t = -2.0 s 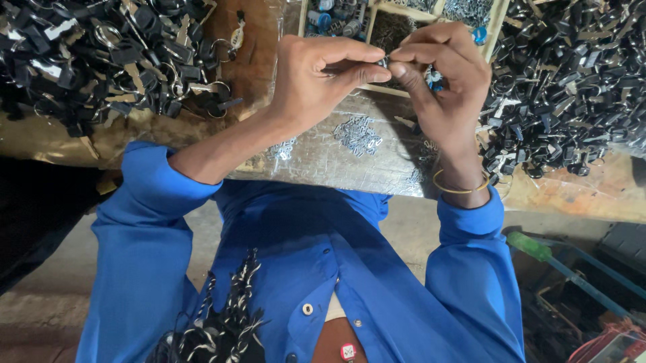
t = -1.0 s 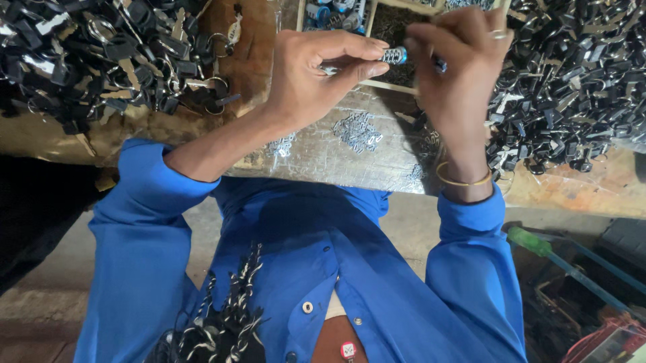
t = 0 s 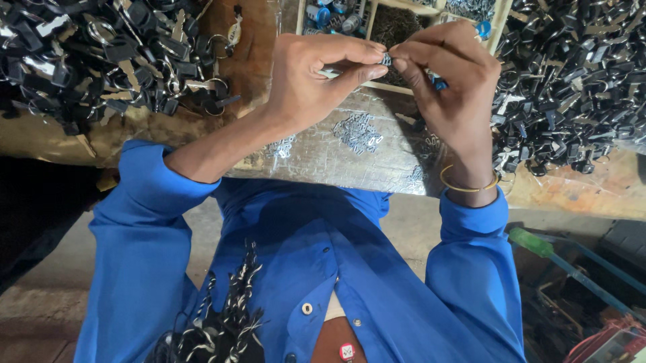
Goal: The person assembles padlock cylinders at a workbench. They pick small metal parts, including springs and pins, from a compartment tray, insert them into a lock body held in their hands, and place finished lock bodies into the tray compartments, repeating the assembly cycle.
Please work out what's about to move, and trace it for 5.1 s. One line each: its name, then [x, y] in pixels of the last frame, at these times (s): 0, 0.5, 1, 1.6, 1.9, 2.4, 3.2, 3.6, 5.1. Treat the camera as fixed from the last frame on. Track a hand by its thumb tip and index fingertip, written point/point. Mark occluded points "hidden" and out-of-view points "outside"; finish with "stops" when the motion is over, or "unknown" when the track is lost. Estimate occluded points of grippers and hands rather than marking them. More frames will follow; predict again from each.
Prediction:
lock cylinder with blue cap: [387, 58] [392, 57] [391, 59] [392, 61] [387, 62] [393, 54] [315, 182] [326, 176] [327, 175]
left hand: [377, 66]/[376, 53] [377, 66]/[377, 55] [374, 67]/[374, 57] [376, 68]/[376, 58] [376, 68]/[374, 58] [379, 63]/[375, 52] [309, 191]/[308, 176] [320, 186]/[319, 170] [320, 188]/[319, 173]
right hand: [396, 59]/[399, 52] [419, 53]/[414, 37] [421, 59]/[422, 46] [406, 54]/[407, 54] [410, 69]/[402, 55] [424, 134]/[430, 120] [358, 189]/[368, 176] [349, 189]/[348, 177] [335, 181]/[346, 173]

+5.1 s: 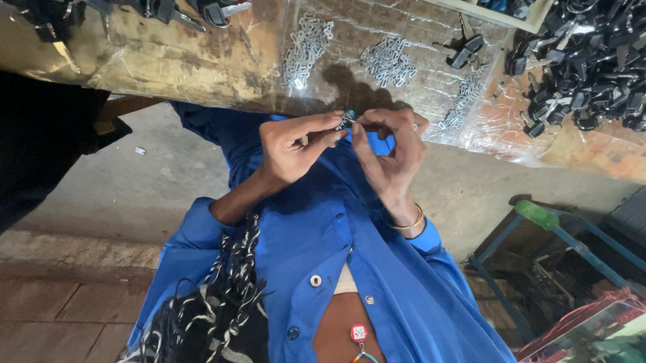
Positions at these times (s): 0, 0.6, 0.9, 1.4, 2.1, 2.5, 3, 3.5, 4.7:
lock cylinder with blue cap: [345, 120] [347, 128] [338, 126] [343, 122] [321, 115] [283, 107] [328, 116] [334, 121] [348, 123]
left hand: [336, 135]/[336, 118] [339, 142]/[338, 127] [332, 137]/[329, 122] [334, 135]/[331, 120] [309, 128]/[309, 115] [276, 122]/[271, 109] [321, 132]/[318, 115] [316, 135]/[323, 123] [337, 134]/[338, 118]
right hand: [354, 126]/[369, 115] [416, 134]/[435, 122] [401, 141]/[448, 119] [369, 147]/[373, 139] [334, 127]/[336, 112] [330, 130]/[341, 103] [344, 127]/[355, 114] [336, 135]/[344, 132] [354, 132]/[369, 121]

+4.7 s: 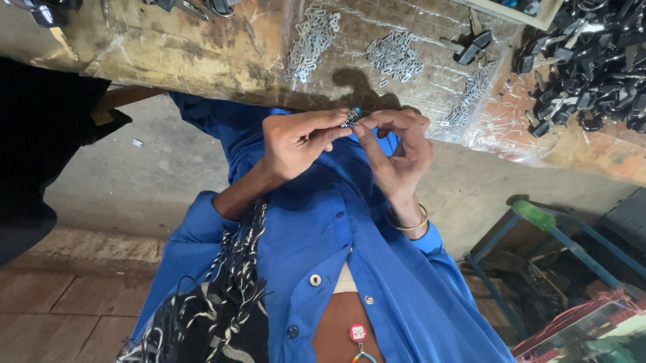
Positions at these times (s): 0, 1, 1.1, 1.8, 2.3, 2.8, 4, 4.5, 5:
bunch of black-headed keys: [472, 47] [472, 47] [472, 47] [472, 47] [479, 52] [391, 130] [558, 112] [487, 47] [487, 44]
left hand: [340, 130]/[341, 113] [335, 129]/[336, 115] [339, 129]/[338, 114] [347, 138]/[350, 127] [350, 132]/[352, 120] [339, 122]/[343, 112] outside unknown
right hand: [357, 127]/[373, 117] [404, 134]/[413, 130] [396, 132]/[402, 128] [357, 137]/[372, 117] [454, 74]/[478, 67] [374, 137]/[386, 124] [532, 93]/[542, 110] [468, 61]/[485, 30] outside

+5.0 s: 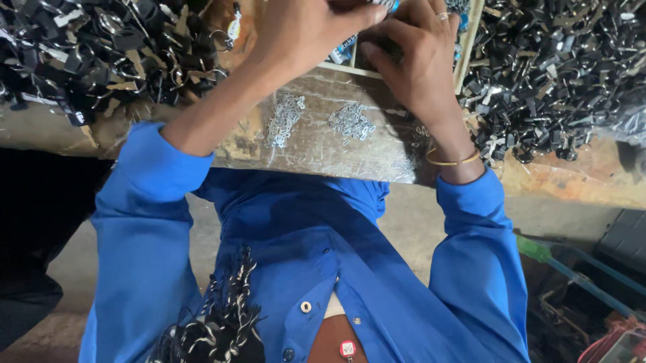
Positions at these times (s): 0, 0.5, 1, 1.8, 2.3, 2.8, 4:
lock cylinder with blue cap: hidden [381, 36] [373, 43] [380, 39] [377, 39] [372, 48] [371, 50]
right hand: [376, 54]/[382, 37] [405, 32]/[407, 26] [385, 42]/[389, 36] [407, 39]/[411, 36] [392, 38]/[393, 31] [385, 51]/[386, 38] [381, 50]/[386, 45]

